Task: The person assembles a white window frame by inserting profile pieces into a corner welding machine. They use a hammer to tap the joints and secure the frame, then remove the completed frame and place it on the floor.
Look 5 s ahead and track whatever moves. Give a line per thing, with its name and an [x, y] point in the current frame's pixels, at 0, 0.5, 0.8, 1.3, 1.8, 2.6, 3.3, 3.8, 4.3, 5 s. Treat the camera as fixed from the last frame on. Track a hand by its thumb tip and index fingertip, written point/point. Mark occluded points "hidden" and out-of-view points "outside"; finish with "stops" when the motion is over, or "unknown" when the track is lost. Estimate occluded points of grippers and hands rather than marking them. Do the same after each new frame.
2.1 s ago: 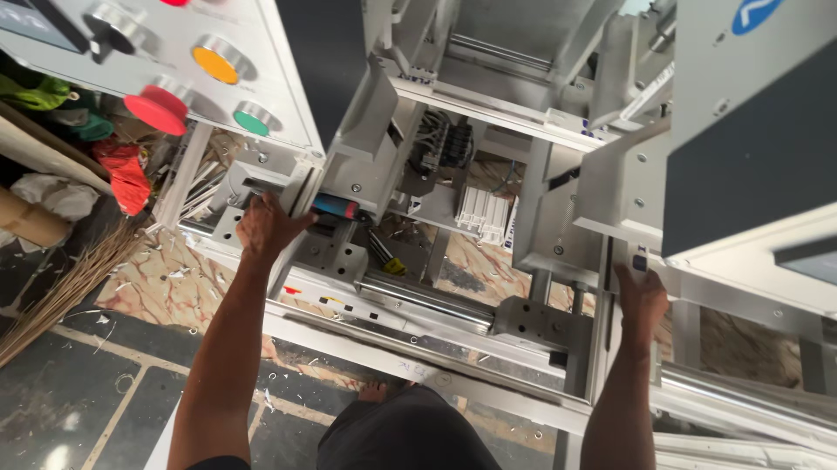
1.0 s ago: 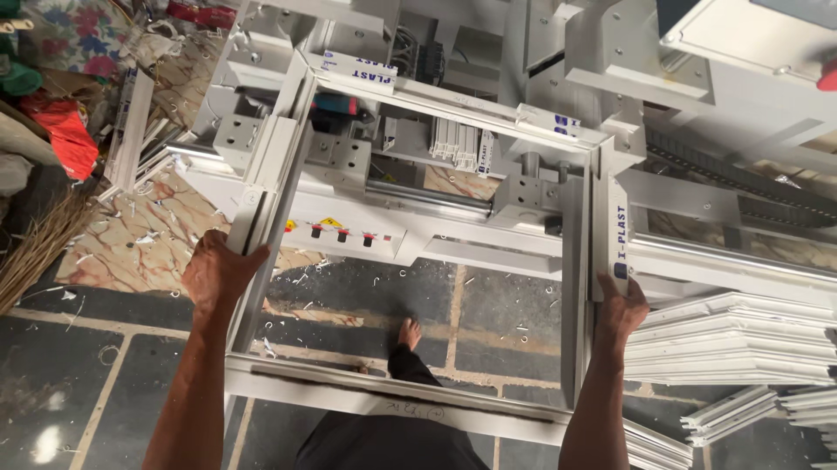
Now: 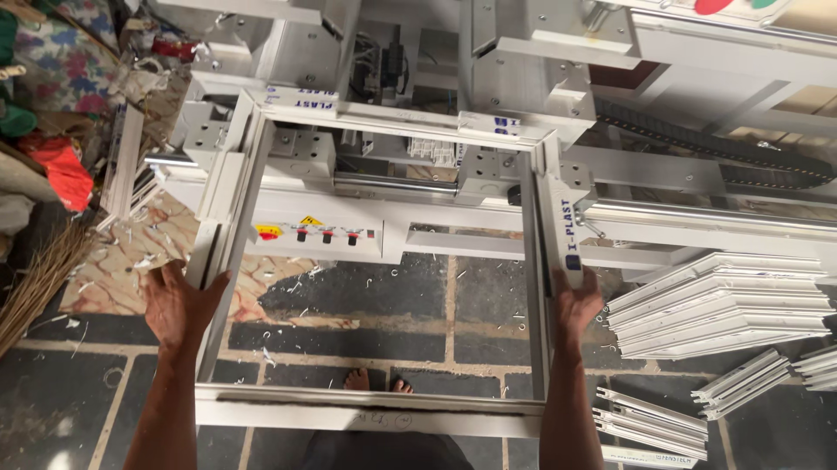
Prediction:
white window frame: [386, 261] [394, 255] [383, 259] [380, 263] [403, 262] [405, 256] [405, 256] [395, 251] [397, 250] [395, 257]
long mitred I-PLAST profile piece: [565, 235] [382, 306] [345, 329] [354, 328] [370, 321] [378, 303] [432, 306] [431, 282] [418, 261] [632, 192]
short plain white profile piece: [222, 185] [240, 180] stops
left hand: [226, 276]/[181, 263] [395, 313]/[398, 299] [353, 328]/[361, 317] [358, 329]/[365, 317] [368, 320]/[351, 317] [359, 322]/[357, 298] [313, 344]/[316, 320] [326, 378]/[326, 356] [331, 373]/[322, 344] [346, 374]/[334, 348]
right hand: [557, 269]/[572, 265] [431, 364]/[441, 332] [554, 290]/[569, 276] [572, 328]/[569, 287] [567, 313]/[571, 288] [376, 364]/[386, 317] [442, 341]/[418, 338] [437, 321]/[442, 301] [438, 288]/[428, 277] [620, 210]/[637, 206]

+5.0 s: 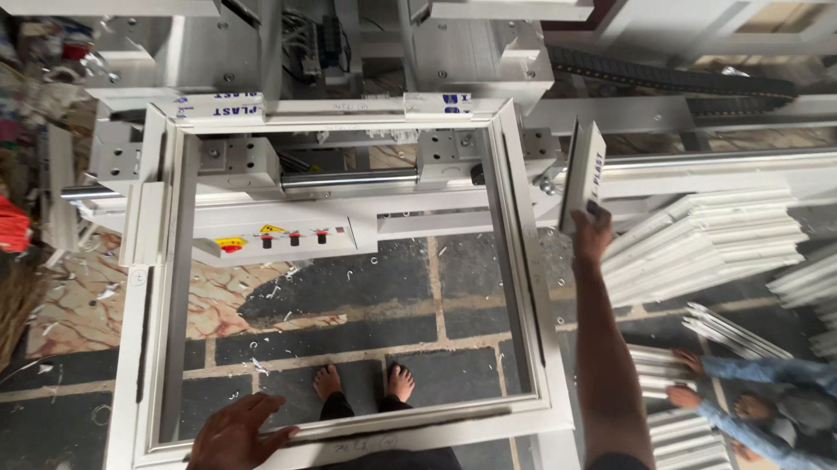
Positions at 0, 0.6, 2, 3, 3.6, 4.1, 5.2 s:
white window frame: [343, 277] [353, 272] [308, 266] [308, 266] [308, 266] [308, 266] [303, 276]
long mitred I-PLAST profile piece: [585, 176] [555, 124] stops
short profile piece with PLAST lettering: [220, 106] [220, 106] [238, 105] [247, 219] [257, 152] [239, 145] [236, 126]
short profile piece with blue logo: [438, 103] [438, 103] [450, 133] [426, 125] stops
short plain white profile piece: [144, 223] [144, 223] [144, 223] [144, 223] [181, 187] [118, 130] [139, 149]
left hand: [295, 429]/[281, 398] [300, 425]/[287, 390] [216, 109]/[217, 74] [205, 224]/[204, 197] [150, 222]/[114, 174] [81, 146]/[53, 113] [170, 309]/[129, 261]
right hand: [574, 200]/[591, 192] [525, 148]/[554, 138] [407, 151]/[418, 116] [236, 242]/[218, 190] [235, 161]/[255, 150] [208, 149]/[228, 140] [312, 132]/[308, 89]

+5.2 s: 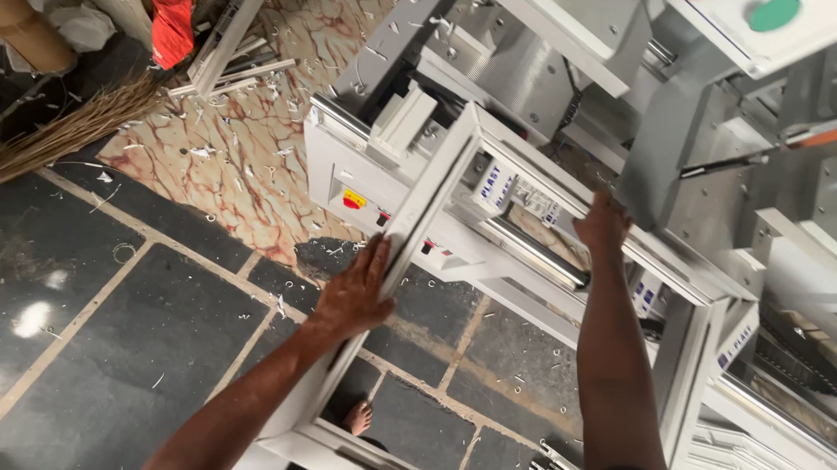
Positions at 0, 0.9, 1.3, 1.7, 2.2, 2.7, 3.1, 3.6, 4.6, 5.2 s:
white window frame: [490, 346] [501, 415] [493, 409] [478, 377] [483, 341] [484, 345] [476, 352] [474, 354] [464, 353] [463, 357]
chisel with blue and red handle: hidden [473, 115] [473, 115] [473, 115] [475, 108] [497, 107] [493, 228] [473, 260] [471, 222] [483, 230]
left hand: [386, 309]/[379, 242] [353, 370]/[350, 301] [368, 366]/[358, 301] [445, 240]/[431, 190] [446, 229]/[436, 191] [448, 229]/[437, 190] [446, 228]/[437, 191] stops
right hand: [566, 222]/[592, 188] [554, 271]/[581, 240] [535, 264]/[579, 234] [548, 214]/[569, 208] [493, 124]/[500, 95] [511, 127]/[525, 113] [493, 260]/[499, 255] [486, 300]/[479, 279] [475, 267]/[480, 250] [484, 276]/[489, 260]

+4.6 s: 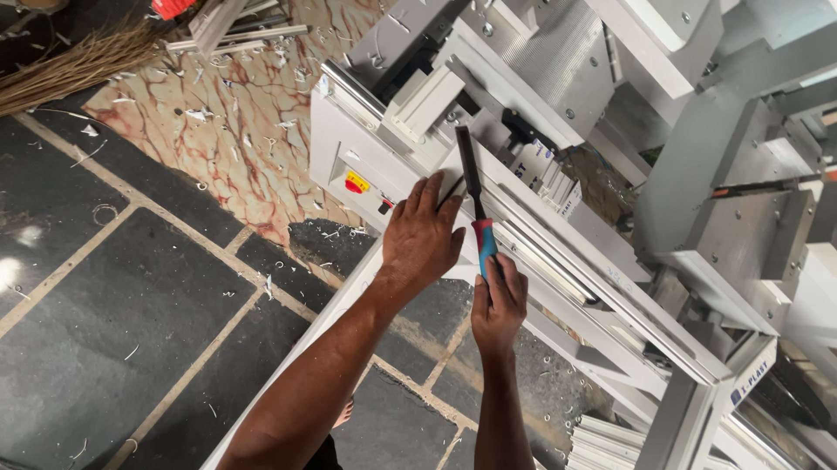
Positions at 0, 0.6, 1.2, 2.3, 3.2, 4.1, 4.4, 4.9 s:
white window frame: [464, 379] [464, 384] [469, 386] [439, 378] [449, 401] stops
chisel with blue and red handle: [481, 225] [494, 235] [506, 252] [490, 270] [527, 372] [698, 421] [702, 424] [533, 393]
left hand: [459, 230]/[453, 192] [459, 230]/[454, 193] [460, 233]/[456, 197] [458, 237]/[454, 197] [452, 253]/[430, 266] [462, 263]/[463, 246] [460, 260]/[462, 249] [462, 259]/[466, 254]
right hand: [483, 277]/[492, 258] [492, 288]/[500, 271] [506, 303]/[510, 291] [475, 318]/[506, 292] [513, 424]/[538, 407] [657, 429]/[693, 428] [659, 434]/[696, 431] [498, 450]/[542, 428]

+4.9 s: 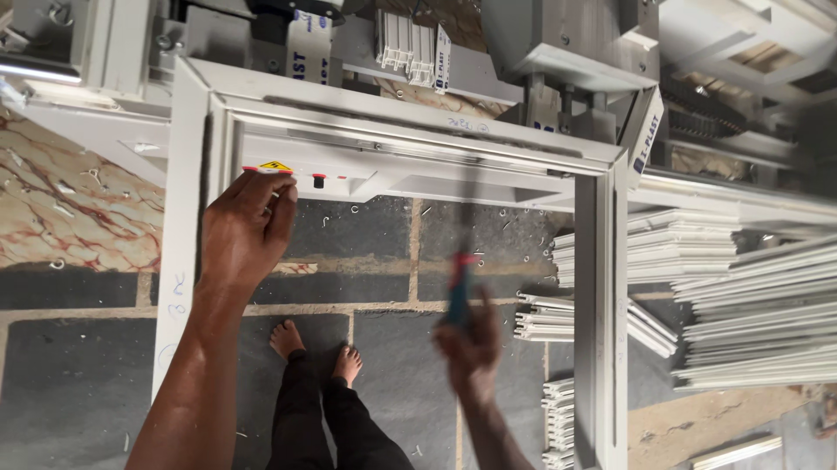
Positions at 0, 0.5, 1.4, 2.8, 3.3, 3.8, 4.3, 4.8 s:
chisel with blue and red handle: [463, 261] [375, 314] [385, 291] [379, 381] [380, 366] [377, 371] [387, 377] [382, 430]
left hand: [287, 188]/[288, 181] [309, 231]/[329, 227] outside unknown
right hand: [446, 331]/[477, 289] [380, 371]/[393, 311] [402, 322]/[408, 295] [395, 405]/[392, 371] [400, 398]/[398, 361] [399, 402]/[395, 367] [402, 406]/[400, 379] [393, 422]/[396, 397]

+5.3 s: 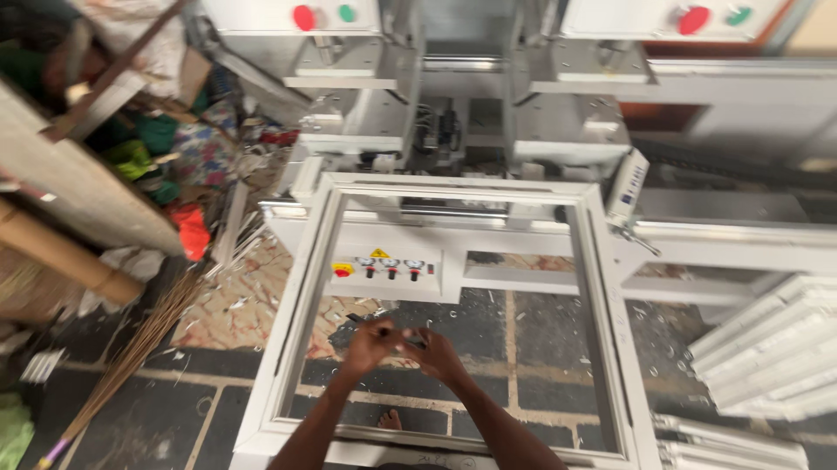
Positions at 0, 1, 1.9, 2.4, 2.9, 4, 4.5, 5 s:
chisel with blue and red handle: [392, 337] [396, 328] [341, 377] [374, 390] [384, 380] [269, 362] [259, 356] [262, 367]
left hand: [417, 330]/[400, 339] outside [366, 355]/[353, 347] [384, 386]/[370, 376] [393, 380]/[383, 372] [282, 360]/[292, 361] [265, 360]/[250, 358] [272, 363]/[263, 376]
right hand: [394, 347]/[407, 328] [400, 351]/[407, 326] [568, 141]/[570, 132] unknown

